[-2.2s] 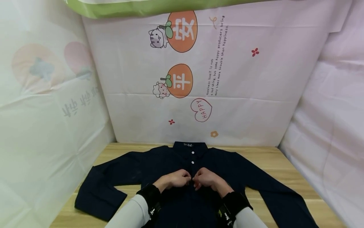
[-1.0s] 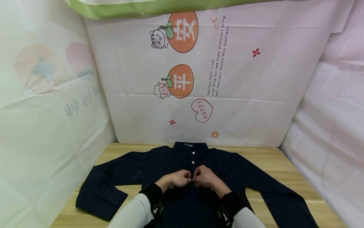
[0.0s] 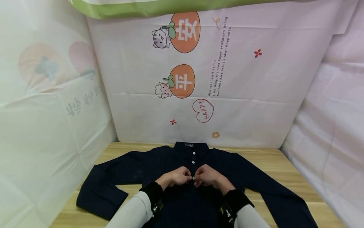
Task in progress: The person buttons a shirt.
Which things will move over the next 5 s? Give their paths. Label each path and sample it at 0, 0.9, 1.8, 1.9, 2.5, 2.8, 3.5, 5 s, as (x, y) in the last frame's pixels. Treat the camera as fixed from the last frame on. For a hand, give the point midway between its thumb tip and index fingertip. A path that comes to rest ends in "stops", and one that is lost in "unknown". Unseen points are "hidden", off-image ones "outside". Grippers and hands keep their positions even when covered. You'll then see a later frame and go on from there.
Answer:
left hand: (193, 180) (196, 183) (191, 193) (193, 196) (198, 202) (199, 204) (199, 200) (198, 205)
right hand: (198, 180) (200, 182) (200, 186) (199, 187) (204, 199) (206, 201) (202, 200) (201, 203)

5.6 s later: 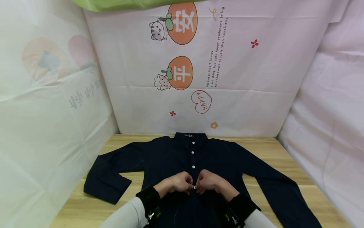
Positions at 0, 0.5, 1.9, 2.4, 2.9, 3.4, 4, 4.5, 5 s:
right hand: (202, 189) (202, 189) (210, 207) (211, 209) (211, 210) (207, 210) (205, 209) (204, 213) (206, 213)

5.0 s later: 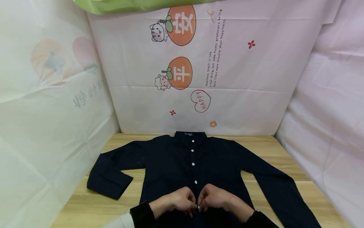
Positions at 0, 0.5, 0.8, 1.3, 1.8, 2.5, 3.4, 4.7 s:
left hand: (200, 209) (198, 209) (198, 211) (197, 209) (196, 204) (158, 187) (150, 181) (162, 162)
right hand: (205, 207) (205, 209) (204, 209) (203, 207) (207, 201) (237, 187) (242, 185) (232, 163)

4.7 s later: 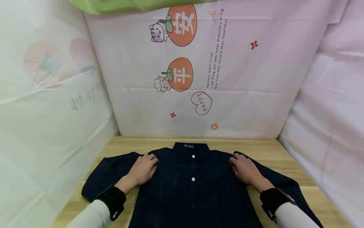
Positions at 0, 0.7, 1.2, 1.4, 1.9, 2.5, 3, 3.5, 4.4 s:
left hand: (162, 166) (167, 179) (190, 195) (194, 196) (196, 204) (196, 201) (195, 200) (195, 201) (195, 205)
right hand: (234, 167) (231, 176) (199, 201) (195, 205) (203, 200) (199, 200) (198, 200) (199, 201) (200, 205)

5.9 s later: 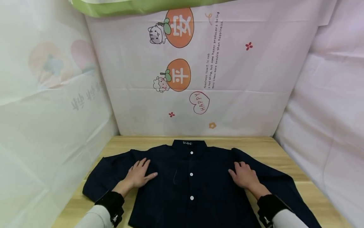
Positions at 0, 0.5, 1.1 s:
dark navy button-up shirt: (191, 181) (192, 174) (193, 170)
left hand: (157, 167) (155, 155) (151, 161)
right hand: (235, 167) (235, 156) (240, 160)

